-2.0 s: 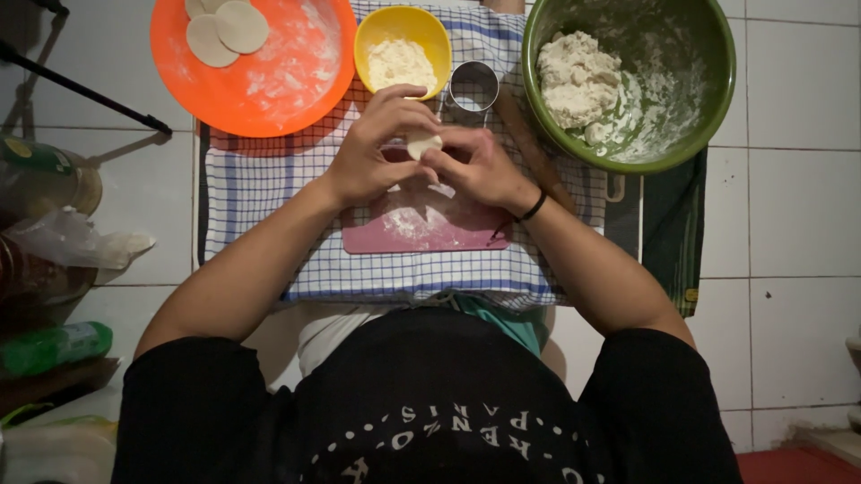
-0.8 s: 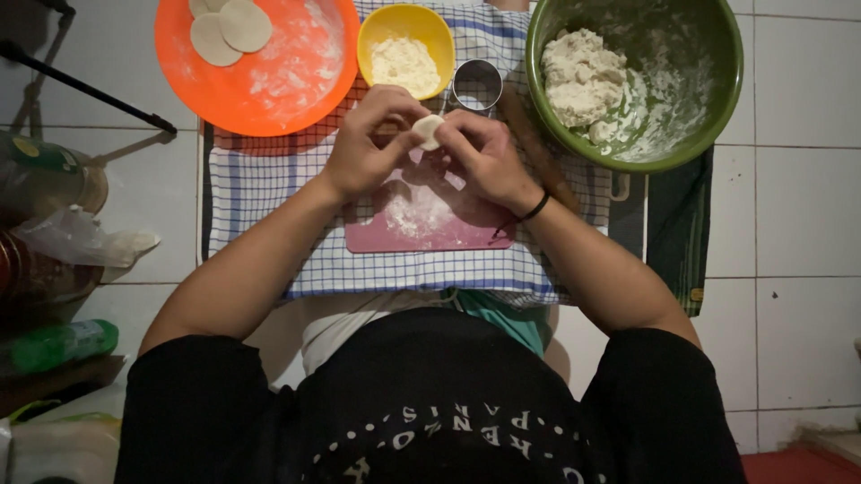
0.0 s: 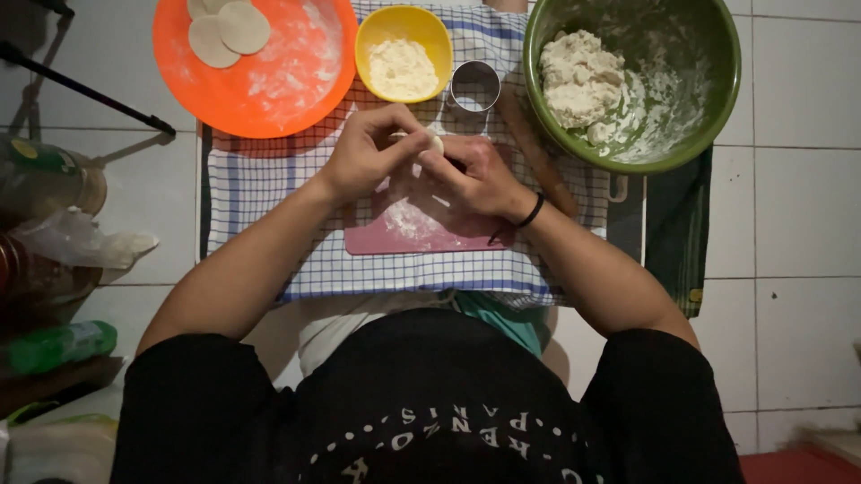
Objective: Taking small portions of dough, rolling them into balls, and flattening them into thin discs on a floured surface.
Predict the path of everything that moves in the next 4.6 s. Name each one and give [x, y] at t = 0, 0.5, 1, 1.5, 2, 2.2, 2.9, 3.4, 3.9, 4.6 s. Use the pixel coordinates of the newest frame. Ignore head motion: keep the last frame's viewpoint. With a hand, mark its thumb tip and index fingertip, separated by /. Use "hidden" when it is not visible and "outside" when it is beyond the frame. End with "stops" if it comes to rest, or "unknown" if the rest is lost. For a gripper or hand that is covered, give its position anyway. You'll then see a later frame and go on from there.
left hand: [427, 141]/[427, 143] [429, 144]/[427, 151] [429, 147]/[426, 151] [437, 159]/[435, 154] [431, 148]/[431, 145] stops
right hand: [422, 157]/[439, 180] [424, 149]/[445, 180] [421, 161]/[447, 185] [417, 170]/[440, 187] [420, 168]/[441, 189] [417, 174]/[440, 188] [416, 167]/[436, 186] [416, 170]/[439, 188] stops

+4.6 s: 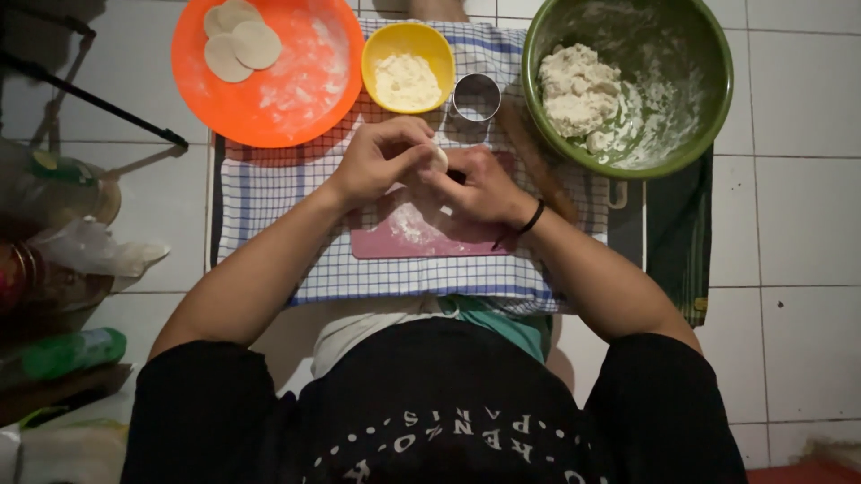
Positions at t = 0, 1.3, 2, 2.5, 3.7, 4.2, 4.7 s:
right hand: [424, 179]/[441, 195] [406, 171]/[434, 187] [427, 165]/[426, 175] [424, 172]/[442, 189] stops

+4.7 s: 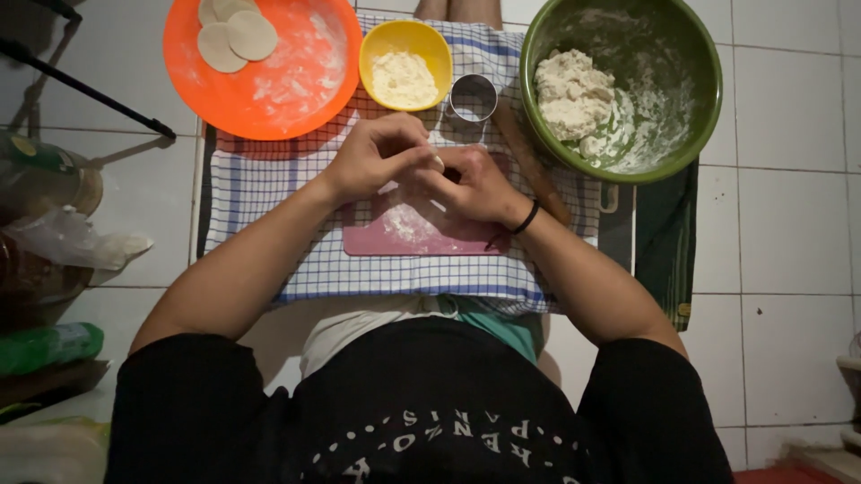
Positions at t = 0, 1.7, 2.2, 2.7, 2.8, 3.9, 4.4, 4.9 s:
small white dough disc: [435, 161] [421, 171] [421, 164] [419, 172] [420, 174] [425, 169] [426, 173] [422, 167]
right hand: [416, 173]/[442, 191] [590, 93]/[575, 91] unknown

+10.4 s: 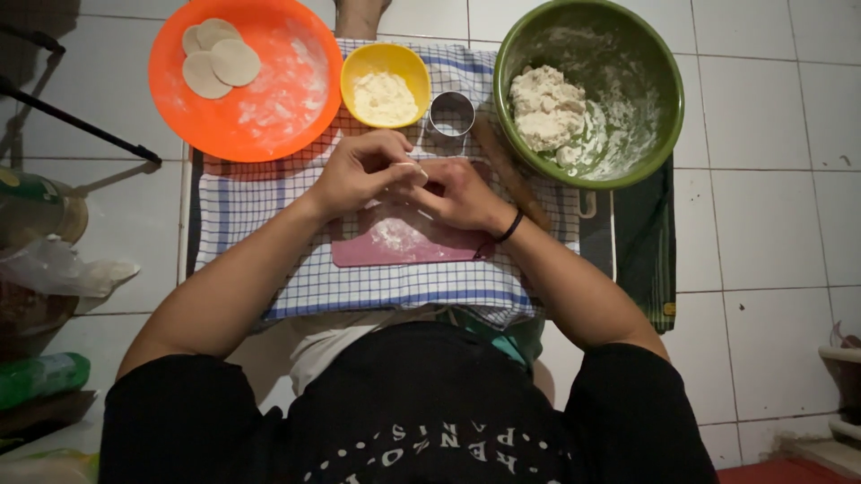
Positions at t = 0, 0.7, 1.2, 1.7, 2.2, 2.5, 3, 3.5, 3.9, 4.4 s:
left hand: [415, 173]/[411, 170] [417, 180]/[414, 176] [414, 174]/[406, 170] [411, 174]/[405, 173] [414, 178]/[407, 177] [408, 152]/[410, 153] [411, 157]/[410, 160] [410, 160]/[412, 160] [415, 163]/[414, 162] [417, 175]/[416, 167]

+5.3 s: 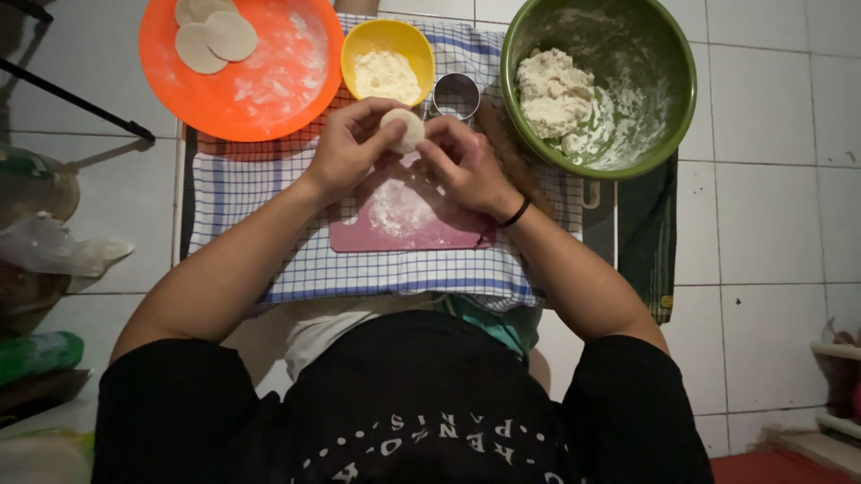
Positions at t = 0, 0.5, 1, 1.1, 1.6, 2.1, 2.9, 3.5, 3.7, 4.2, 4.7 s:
small white dough disc: [402, 130] [405, 142] [404, 141] [404, 139] [412, 137] [418, 125] [419, 132] [422, 135] [421, 139] [416, 145] [414, 156]
left hand: [405, 122]/[408, 107] [411, 130]/[413, 117] [410, 134]/[401, 118] [407, 129]/[398, 118] [408, 127]/[405, 116] [414, 144]/[413, 102] [414, 134]/[413, 120] [416, 137]/[416, 128] [411, 135]/[412, 132] [420, 146]/[421, 141] [424, 164]/[423, 148]
right hand: [418, 145]/[417, 139] [408, 168]/[417, 135] [408, 168]/[413, 149] [405, 175]/[413, 144] [411, 160]/[414, 119] [426, 144]/[420, 119] [428, 134]/[421, 134] [424, 136]/[422, 144] [423, 138]/[422, 149] [427, 141]/[430, 169] [425, 146]/[438, 180]

